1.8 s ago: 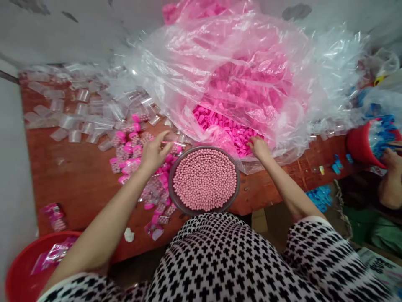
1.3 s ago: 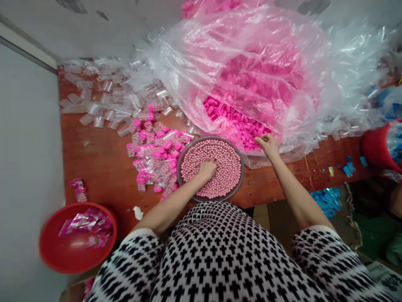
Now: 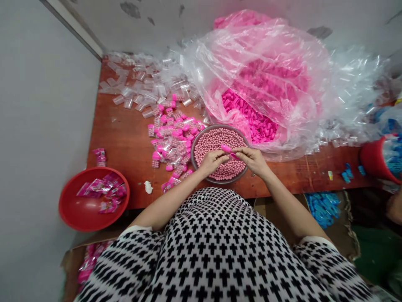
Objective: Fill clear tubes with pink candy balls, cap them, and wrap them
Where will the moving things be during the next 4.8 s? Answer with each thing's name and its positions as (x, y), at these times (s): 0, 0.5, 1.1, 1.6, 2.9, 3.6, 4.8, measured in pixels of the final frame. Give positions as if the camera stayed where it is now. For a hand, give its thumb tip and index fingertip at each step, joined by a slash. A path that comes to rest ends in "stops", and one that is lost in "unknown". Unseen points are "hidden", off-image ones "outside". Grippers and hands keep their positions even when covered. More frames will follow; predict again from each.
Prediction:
left hand: (230, 157)/(230, 159) (229, 160)/(232, 158) (228, 157)/(227, 162) (225, 157)/(226, 157) (201, 133)/(201, 127) (254, 118)/(255, 120) (189, 102)/(188, 101)
right hand: (235, 155)/(230, 151) (235, 154)/(232, 147) (231, 157)/(230, 155) (225, 164)/(225, 148) (224, 169)/(224, 162) (230, 167)/(228, 166) (232, 169)/(227, 168)

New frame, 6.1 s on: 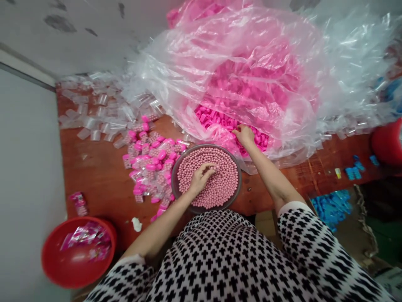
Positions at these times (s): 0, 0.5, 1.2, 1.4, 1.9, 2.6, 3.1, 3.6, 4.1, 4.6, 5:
clear plastic tube: (214, 169) (210, 174) (215, 189) (215, 189) (214, 188) (215, 189) (212, 191) (213, 190) hidden hidden hidden
pink plastic cap: hidden (236, 152) (222, 174) (218, 182) (215, 182) (216, 180) (212, 181) (213, 181) hidden hidden hidden
left hand: (214, 170)/(215, 166) (207, 171)/(215, 163) (214, 193)/(217, 184) (217, 195)/(220, 187) (216, 191)/(219, 183) (217, 191)/(220, 189) (210, 191)/(212, 185) (211, 187)/(213, 184) (153, 173)/(155, 168) (176, 125)/(174, 121) (188, 156)/(184, 153)
right hand: (234, 131)/(237, 129) (231, 154)/(234, 149) (221, 191)/(223, 177) (220, 194)/(217, 182) (221, 191)/(217, 182) (219, 192)/(214, 176) (210, 200)/(212, 173) (209, 193)/(211, 173) (204, 184)/(202, 169) (208, 177)/(204, 169) (203, 169)/(203, 156)

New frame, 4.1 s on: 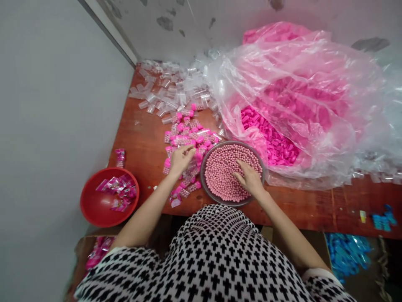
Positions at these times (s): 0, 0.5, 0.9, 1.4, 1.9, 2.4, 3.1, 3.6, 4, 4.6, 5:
clear plastic tube: hidden hidden (228, 146) (235, 156) (242, 165) (248, 169) (243, 186) (243, 182) (241, 188) hidden hidden
pink plastic cap: hidden hidden hidden hidden hidden (264, 164) (249, 187) (248, 179) (249, 187) hidden hidden
left hand: (197, 149)/(197, 147) (218, 120)/(217, 115) (227, 145)/(224, 142) (224, 168)/(226, 168) (242, 168)/(243, 165) (246, 173)/(247, 166) (246, 191)/(249, 186) (245, 185)/(246, 176) (244, 188)/(248, 182) (200, 152)/(202, 151) (223, 133)/(221, 130)
right hand: (234, 173)/(235, 160) (236, 169)/(233, 162) (236, 160)/(238, 150) (255, 170)/(252, 167) (270, 154)/(276, 153) (263, 168)/(262, 160) (248, 192)/(246, 186) (264, 192)/(256, 180) (250, 183)/(242, 183) (233, 166)/(228, 166) (243, 168)/(240, 167)

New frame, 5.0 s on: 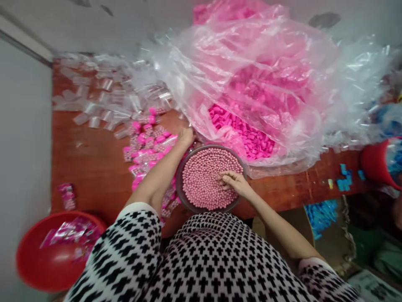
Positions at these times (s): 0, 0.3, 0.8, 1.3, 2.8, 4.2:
clear plastic tube: hidden (191, 134) (204, 151) (220, 171) hidden (219, 190)
pink plastic cap: hidden hidden hidden (255, 147) (245, 172) (222, 190)
left hand: (196, 136)/(194, 133) (189, 134)/(188, 131) (209, 178)/(210, 180) (221, 173)/(223, 169) (213, 175)/(215, 179) (218, 189)/(221, 183)
right hand: (223, 178)/(220, 175) (241, 168)/(237, 166) (252, 148)/(253, 144) (254, 149)/(256, 146) (245, 181)/(243, 176) (227, 196)/(220, 188)

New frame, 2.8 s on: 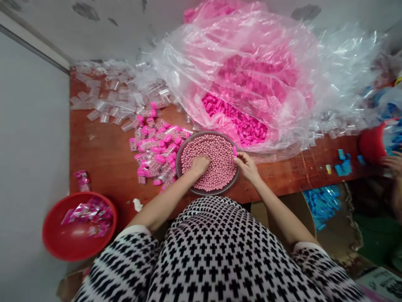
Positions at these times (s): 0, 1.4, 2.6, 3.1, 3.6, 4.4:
pink plastic cap: (235, 151) (212, 164) (214, 161) (211, 168) (211, 159) (206, 157)
left hand: (208, 159)/(210, 163) (209, 165)/(213, 161) (215, 168)/(216, 171) (208, 172)/(210, 171) (211, 167)/(213, 162) (207, 164)/(209, 167)
right hand: (234, 158)/(234, 156) (216, 169)/(210, 164) (219, 166)/(218, 166) (208, 177)/(206, 160) (209, 168)/(212, 153) (205, 168)/(205, 152)

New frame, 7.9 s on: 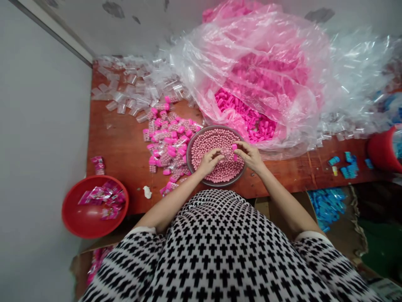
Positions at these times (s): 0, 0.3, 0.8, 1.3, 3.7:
right hand: (235, 151)/(232, 144) (234, 155)/(230, 148) (234, 158)/(229, 151) (236, 160)/(231, 150) (253, 127)/(253, 122)

